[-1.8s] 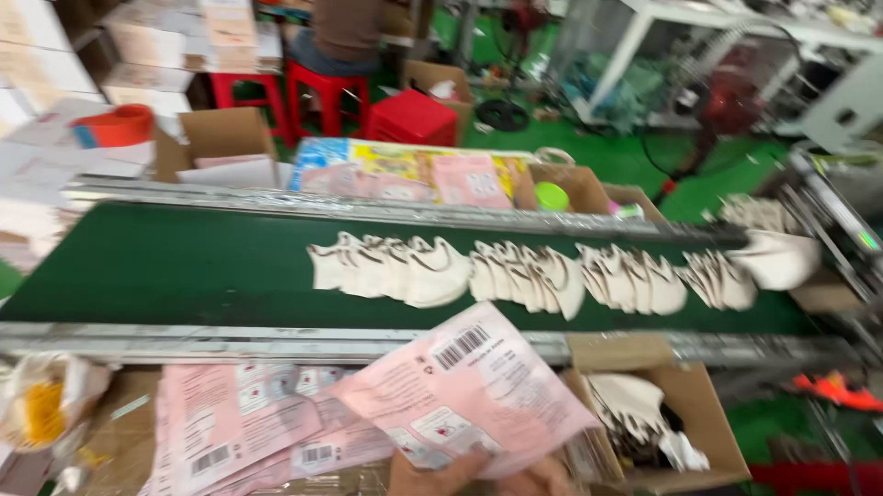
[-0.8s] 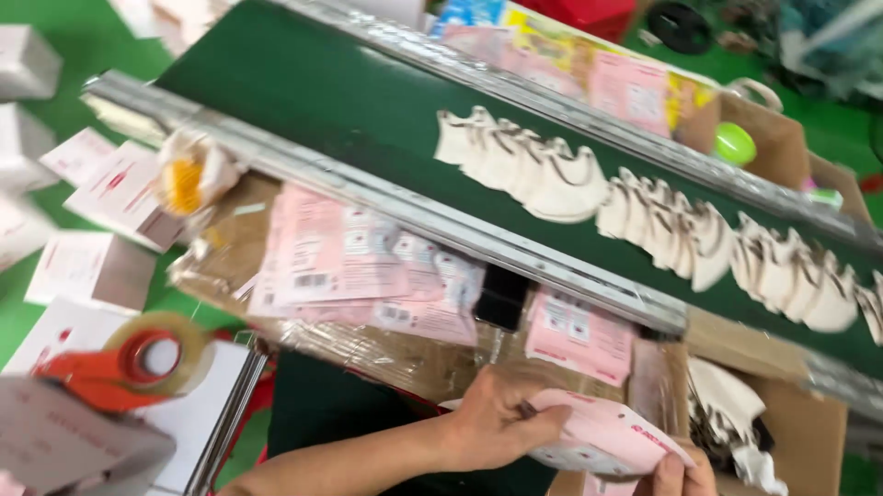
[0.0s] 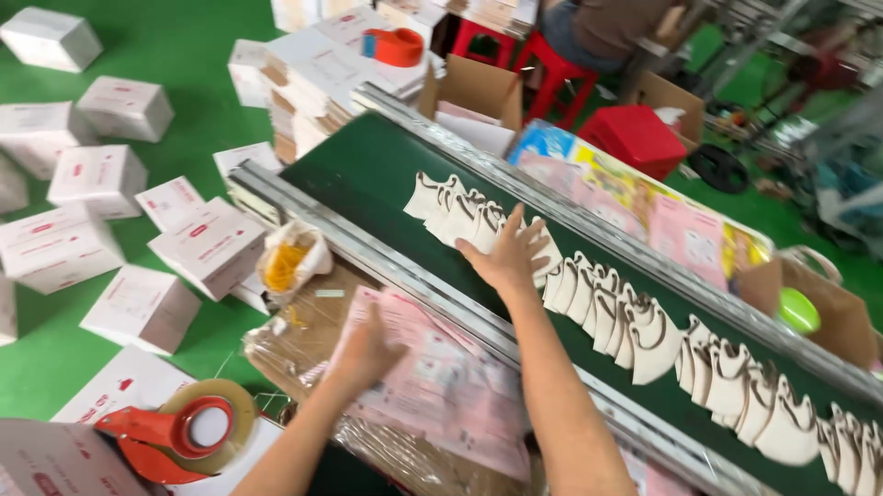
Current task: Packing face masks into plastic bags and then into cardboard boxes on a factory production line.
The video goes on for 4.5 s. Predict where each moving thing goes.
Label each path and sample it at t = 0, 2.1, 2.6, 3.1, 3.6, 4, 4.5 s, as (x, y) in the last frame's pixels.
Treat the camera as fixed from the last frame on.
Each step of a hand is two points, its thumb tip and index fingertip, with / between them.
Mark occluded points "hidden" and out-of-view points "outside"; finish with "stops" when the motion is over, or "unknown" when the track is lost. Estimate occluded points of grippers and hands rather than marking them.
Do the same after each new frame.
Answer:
pink plastic mask bag: (421, 386) (313, 326) (312, 339) stops
pink plastic mask bag: (655, 475) (655, 475) (655, 475) (655, 475) (655, 475) outside outside
stack of cream face masks: (476, 225) hidden (599, 494) outside outside outside outside
left hand: (401, 346)/(365, 300) (372, 372)/(357, 329) outside outside outside outside outside

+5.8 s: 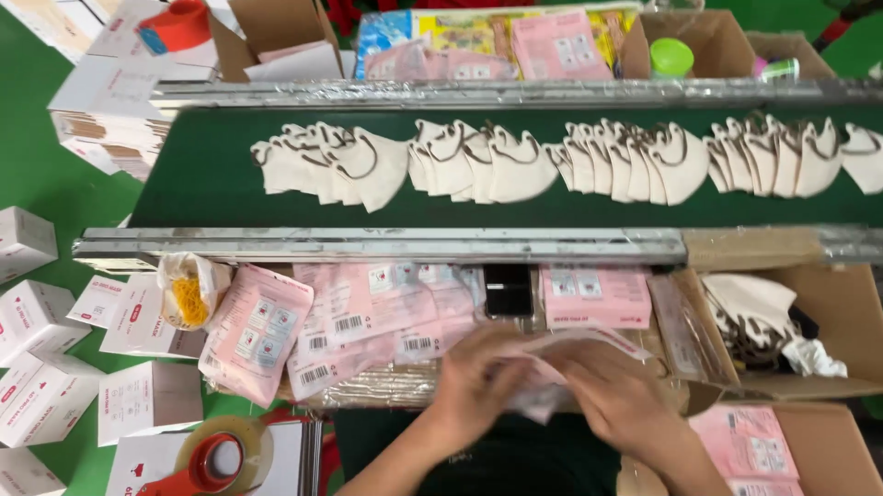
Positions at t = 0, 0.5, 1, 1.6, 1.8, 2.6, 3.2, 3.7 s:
pink plastic mask bag: (559, 365) (581, 369) (778, 308) stops
stack of cream face masks: (333, 165) (333, 165) (330, 166) (467, 253) (533, 314) (574, 349) (637, 390) (664, 375)
left hand: (540, 377)/(512, 341) (499, 333)/(501, 326) (342, 173)/(259, 133) (430, 275)/(413, 210) (506, 345)/(497, 282) (539, 378)/(536, 341) (587, 356)/(586, 351) (573, 343)/(576, 338)
right hand: (589, 388)/(566, 367) (639, 382)/(630, 367) (731, 390)/(734, 366) (535, 322)/(591, 240) (520, 361)/(545, 287) (554, 390)/(566, 353) (638, 409)/(623, 382) (676, 384)/(663, 370)

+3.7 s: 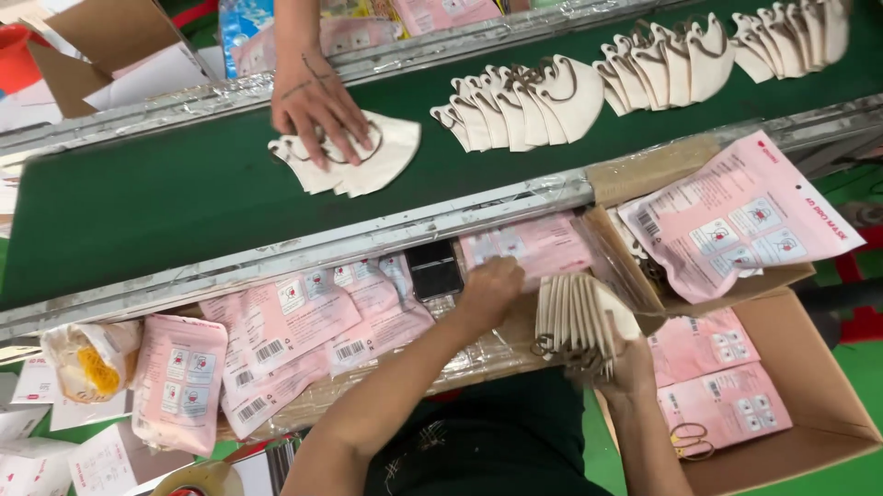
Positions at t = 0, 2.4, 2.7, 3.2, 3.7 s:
pink plastic mask bag: (527, 251) (513, 344) (453, 370) (143, 431) (122, 398)
stack of cream face masks: (521, 105) (521, 105) (521, 105) (521, 105) (269, 124)
left hand: (510, 290)/(512, 284) (426, 379)/(439, 374) (382, 388)/(395, 374) (137, 419)/(105, 415) (163, 349)/(91, 353)
right hand: (613, 307)/(601, 294) (611, 308)/(599, 292) (539, 290)/(522, 275) (344, 154)/(372, 93) (307, 143)/(280, 104)

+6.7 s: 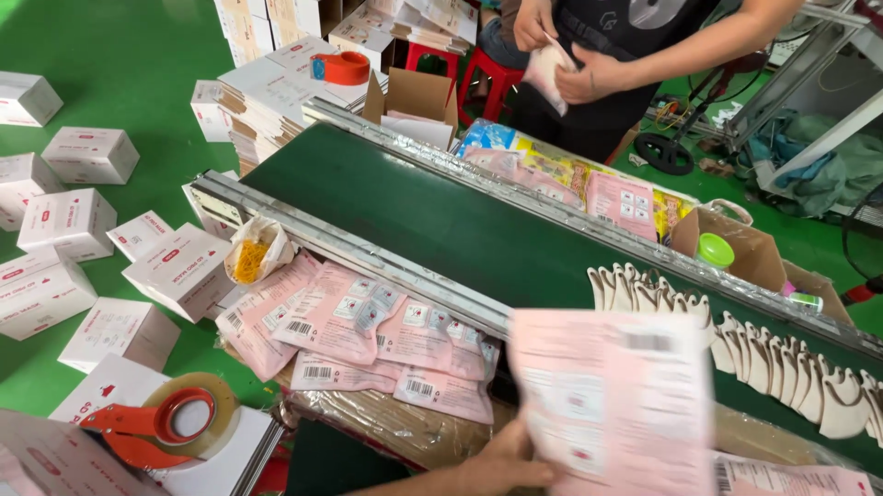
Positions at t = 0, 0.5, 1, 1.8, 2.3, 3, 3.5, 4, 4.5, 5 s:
pink plastic mask bag: (611, 400) (565, 378) (600, 474) (474, 453) (394, 309) (359, 299) stops
white printed cardboard box: (76, 459) (76, 459) (76, 459) (76, 459) (76, 459) outside (32, 491) outside outside outside
orange tape dispenser: (168, 422) (168, 422) (168, 422) (168, 422) (168, 422) (168, 422) (168, 422) (168, 422) (168, 422) (101, 438)
left hand: (555, 466)/(563, 397) (572, 468)/(572, 406) (546, 485)/(535, 431) (417, 452)/(401, 431) (380, 318)/(350, 288) outside outside/(127, 483) outside outside outside

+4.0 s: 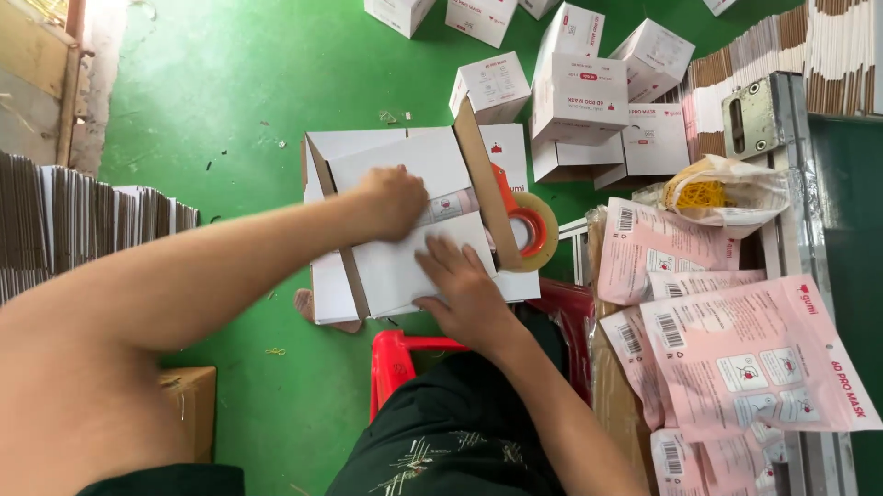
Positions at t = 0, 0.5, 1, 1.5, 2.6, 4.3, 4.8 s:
white printed cardboard box: (414, 220) (395, 211) (366, 218) (404, 242) (363, 277) (403, 52) (435, 50)
orange tape dispenser: (521, 227) (521, 227) (451, 253) (524, 282) (364, 274) (490, 373) (554, 347)
white printed cardboard box: (335, 289) (335, 289) (335, 289) (335, 289) (335, 289) (335, 289) (377, 246)
left hand: (406, 224)/(408, 206) (329, 213)/(349, 204) (340, 167)/(349, 149) (385, 186)/(378, 146) (383, 161)/(382, 168) (430, 58)/(435, 11) (395, 331)/(413, 271)
right hand: (418, 306)/(429, 246) (431, 271)/(429, 234) (470, 269)/(474, 225) (552, 299)/(567, 260) (451, 284)/(446, 267) (488, 386)/(506, 378) (577, 354)/(564, 340)

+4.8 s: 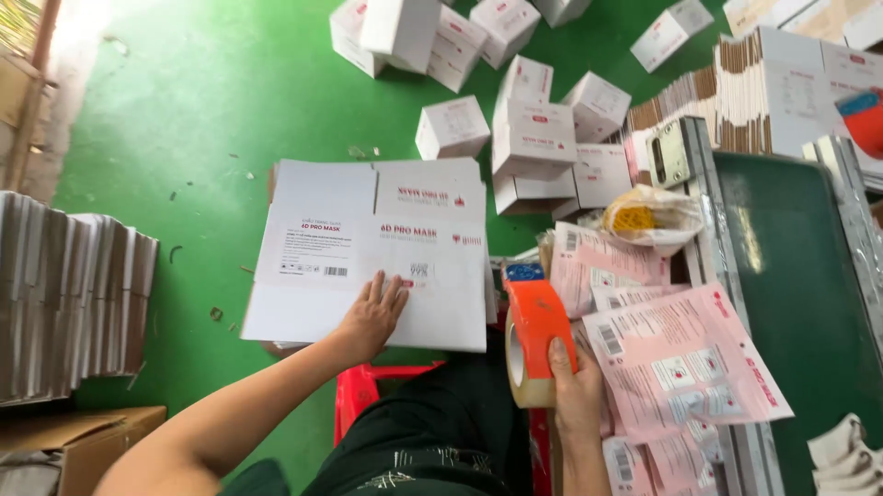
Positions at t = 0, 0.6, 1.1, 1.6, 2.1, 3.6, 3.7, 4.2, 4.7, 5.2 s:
orange tape dispenser: (537, 335) (488, 246) (463, 262) (463, 262) (463, 262) (470, 239) (477, 237) (412, 219) (407, 234) (410, 276)
white printed cardboard box: (370, 255) (342, 283) (373, 251) (395, 265) (329, 234) (359, 220) (359, 225) (336, 250) (271, 281) (271, 281)
left hand: (382, 345)/(396, 284) (334, 303)/(346, 296) (323, 185)/(203, 112) (327, 264)/(275, 110) (250, 178)/(255, 145) (317, 164)/(292, 146) (320, 168)/(295, 156) (343, 180)/(321, 164) (307, 128)/(324, 159) (312, 114)/(315, 134)
right hand: (556, 340)/(543, 331) (459, 269)/(487, 244) (450, 348)/(429, 298) (496, 219)/(485, 191) (360, 332)/(366, 271) (439, 276)/(454, 249) (450, 272)/(464, 256) (480, 253)/(462, 219) (448, 266)/(428, 235) (418, 262)/(407, 250)

